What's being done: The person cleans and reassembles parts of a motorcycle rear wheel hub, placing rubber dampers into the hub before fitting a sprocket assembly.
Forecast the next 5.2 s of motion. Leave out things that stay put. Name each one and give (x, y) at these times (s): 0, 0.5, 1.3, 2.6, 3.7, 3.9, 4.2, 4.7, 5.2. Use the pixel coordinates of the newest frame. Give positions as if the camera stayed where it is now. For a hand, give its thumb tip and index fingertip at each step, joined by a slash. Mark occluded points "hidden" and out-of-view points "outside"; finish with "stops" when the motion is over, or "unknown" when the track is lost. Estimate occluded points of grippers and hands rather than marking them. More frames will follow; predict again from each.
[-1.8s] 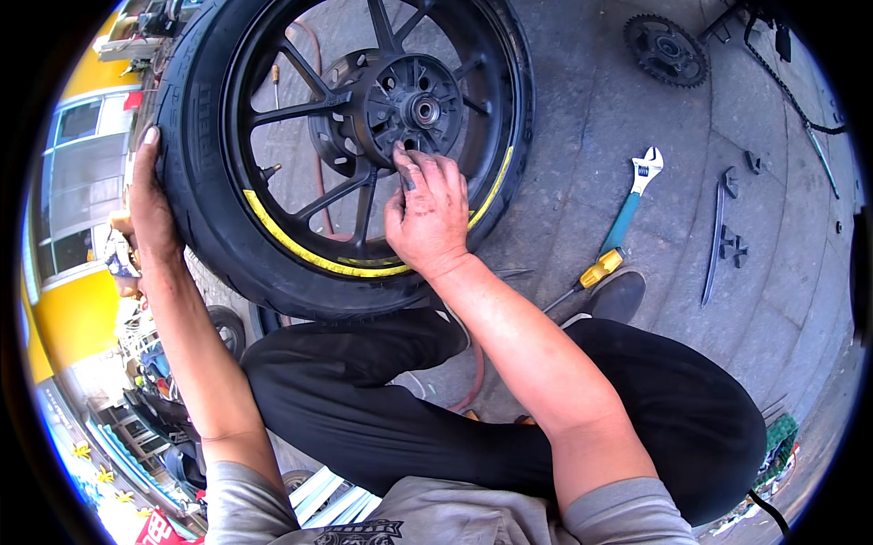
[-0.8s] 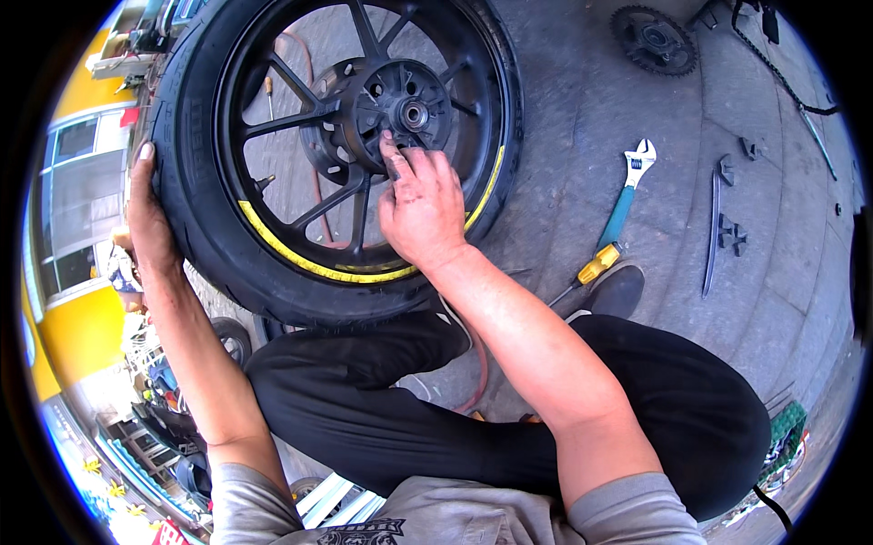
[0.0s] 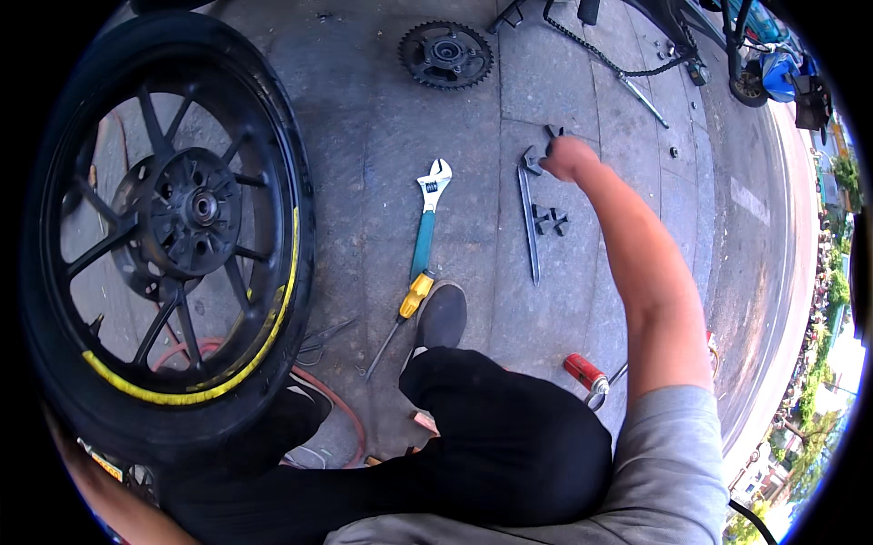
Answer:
black rubber damper: (533, 159) (505, 151) (257, 221) (253, 240) (255, 240) (252, 240) (241, 236) (206, 252) (201, 247)
right hand: (543, 162)/(552, 155) (502, 145)/(501, 151) (261, 208)/(264, 216) (265, 221)/(260, 234) (271, 220)/(263, 233) (268, 222)/(261, 233) (251, 221)/(249, 230) (203, 261)/(224, 258) (204, 256)/(225, 248)

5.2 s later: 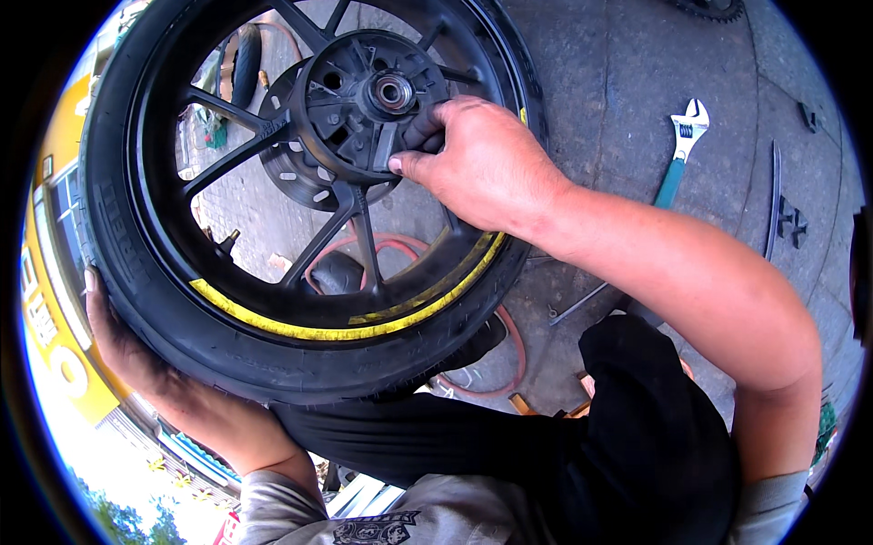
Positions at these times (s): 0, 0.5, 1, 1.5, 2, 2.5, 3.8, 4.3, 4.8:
black motorcycle wheel with yellow rim stripe: (334, 136) (335, 140) (335, 140) (333, 142) (333, 143) (333, 145) hidden (351, 133) (358, 132)
black rubber damper: (396, 143) (396, 142) (395, 145) (456, 122) (398, 149) (393, 141) (413, 155) stops
black rubber damper: (786, 218) (786, 218) (786, 218) (786, 218) (786, 218) (786, 218) (787, 220) (682, 97) (479, 78)
right hand: (398, 158)/(431, 150) (406, 152)/(433, 113) (410, 159)/(433, 117) (439, 135)/(470, 123) (391, 169)/(432, 153) (389, 161)/(432, 151) (785, 239)/(800, 209) (672, 104)/(676, 99) (483, 104)/(477, 69)

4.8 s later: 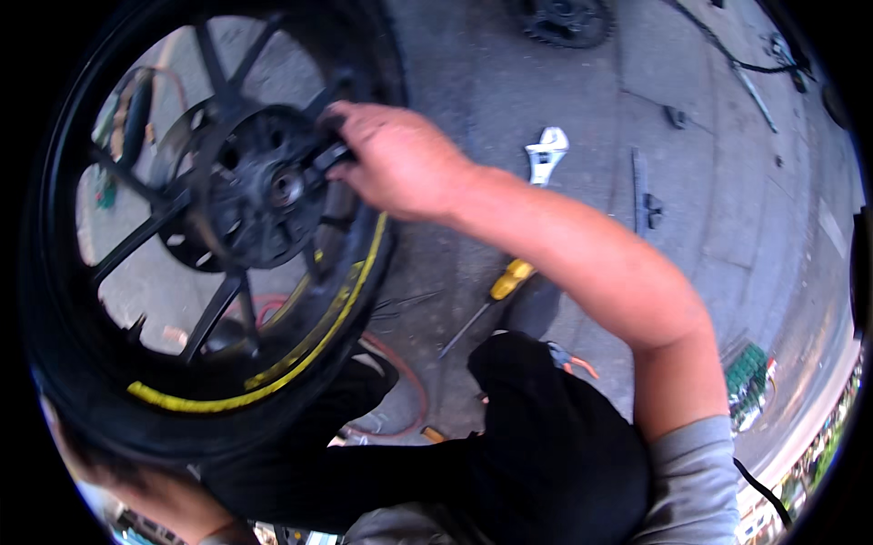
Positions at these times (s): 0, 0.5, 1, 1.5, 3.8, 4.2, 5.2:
black rubber damper: (331, 147) (326, 174) (320, 187) (314, 191) (305, 181) stops
black rubber damper: (652, 210) (652, 210) (652, 210) (652, 210) (624, 170) (323, 96) (289, 133)
right hand: (336, 171)/(332, 136) (351, 175)/(341, 140) (317, 188)/(319, 193) (321, 192)/(325, 199) (619, 165)/(622, 162) (302, 121)/(321, 79) (320, 167)/(302, 138)

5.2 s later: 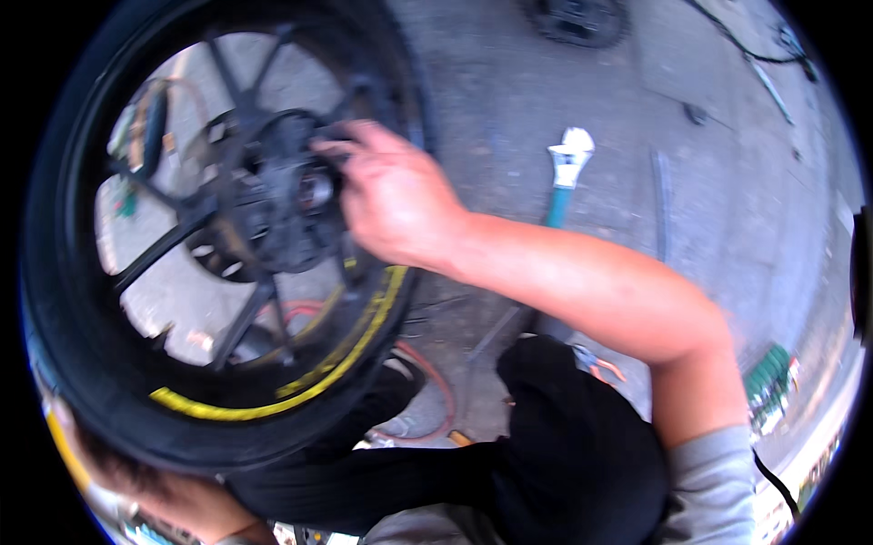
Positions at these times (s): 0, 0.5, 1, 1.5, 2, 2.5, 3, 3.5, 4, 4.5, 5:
black motorcycle wheel with yellow rim stripe: (250, 204) (250, 210) (251, 215) (228, 219) (223, 228) (229, 226) (231, 223) (235, 221) (232, 220) (249, 215) (262, 220)
black rubber damper: (694, 113) (694, 113) (674, 109) (268, 142) (273, 148) (281, 149) (275, 155) (275, 151) (274, 152) (261, 158) (261, 158)
right hand: (350, 175)/(330, 147) (685, 135)/(701, 106) (673, 107)/(681, 110) (286, 126)/(287, 119) (295, 135)/(302, 134) (302, 139)/(311, 136) (293, 159)/(310, 110) (278, 152)/(309, 107) (276, 149)/(310, 104) (370, 107)/(378, 79) (583, 29)/(599, 14)

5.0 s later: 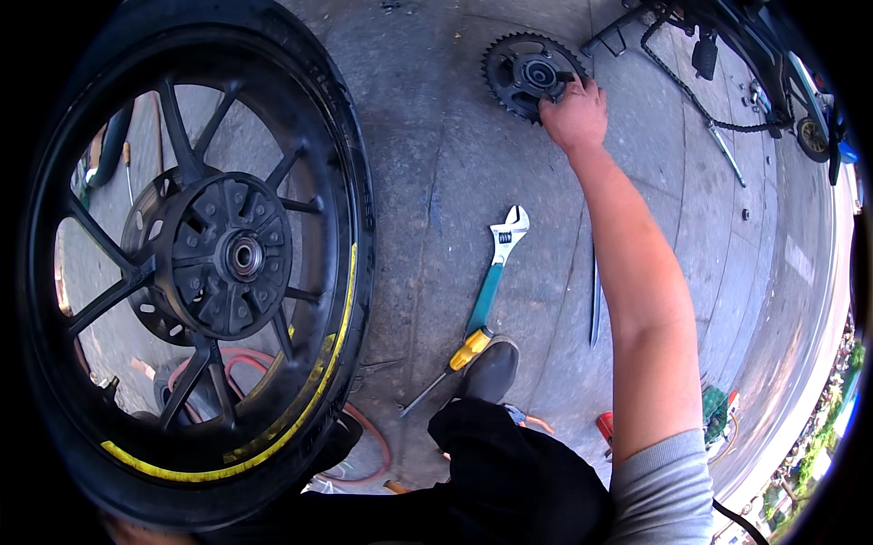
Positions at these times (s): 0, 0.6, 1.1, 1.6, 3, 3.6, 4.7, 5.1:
black motorcycle wheel with yellow rim stripe: (205, 266) (204, 270) (181, 290) (147, 322) (116, 362) (133, 346) (95, 372) (108, 348)
toothed sprocket assembly: (535, 76) (506, 121) (552, 242) (369, 290) (208, 257) (250, 252) (259, 281) (268, 281)
right hand: (547, 98)/(567, 83) (509, 113)/(526, 128) (640, 176)/(623, 195) (410, 190)/(403, 204) (225, 346)/(226, 291) (279, 315)/(305, 195) (309, 366)/(324, 200) (316, 347)/(325, 198)

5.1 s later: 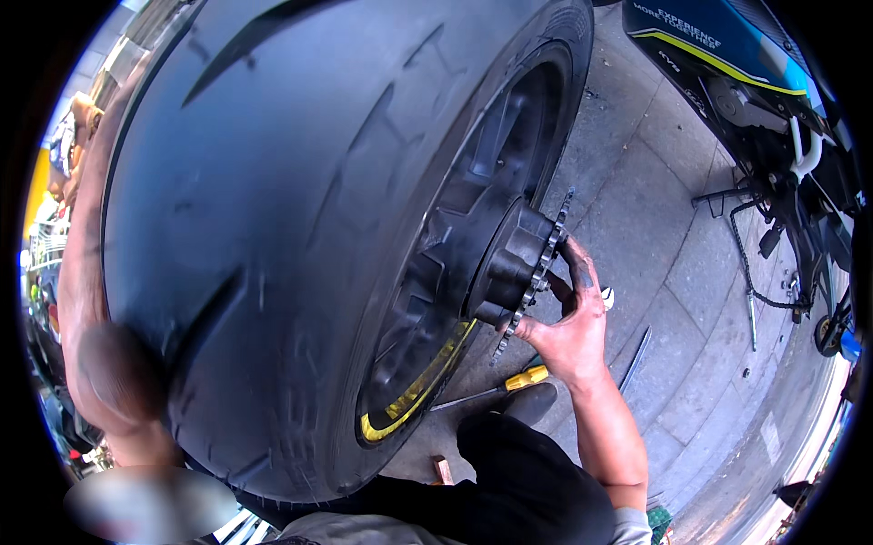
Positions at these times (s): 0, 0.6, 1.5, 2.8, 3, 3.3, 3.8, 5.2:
black motorcycle wheel with yellow rim stripe: (375, 225) (385, 247) (396, 226) (330, 225) (329, 228) (330, 233) (337, 237) (449, 235)
toothed sprocket assembly: (528, 268) (527, 275) (520, 282) (406, 209) (406, 209) (406, 209) (406, 209) (462, 207)
adjustable wrench with green handle: (606, 301) (606, 301) (606, 301) (494, 245) (504, 240) (483, 249) (540, 265) hidden
left hand: (76, 222)/(113, 118) (94, 302)/(114, 171) (67, 196)/(118, 124) (133, 180)/(167, 171) (134, 178)/(170, 167) (133, 178)/(162, 168) (158, 196)/(196, 195) (313, 284)/(355, 289)
right hand: (495, 327)/(562, 235) (512, 320)/(555, 235) (500, 316)/(556, 244) (490, 276)/(490, 271) (510, 271)/(506, 271) (484, 275)/(493, 256) (535, 287)/(538, 284) (603, 296)/(599, 282)

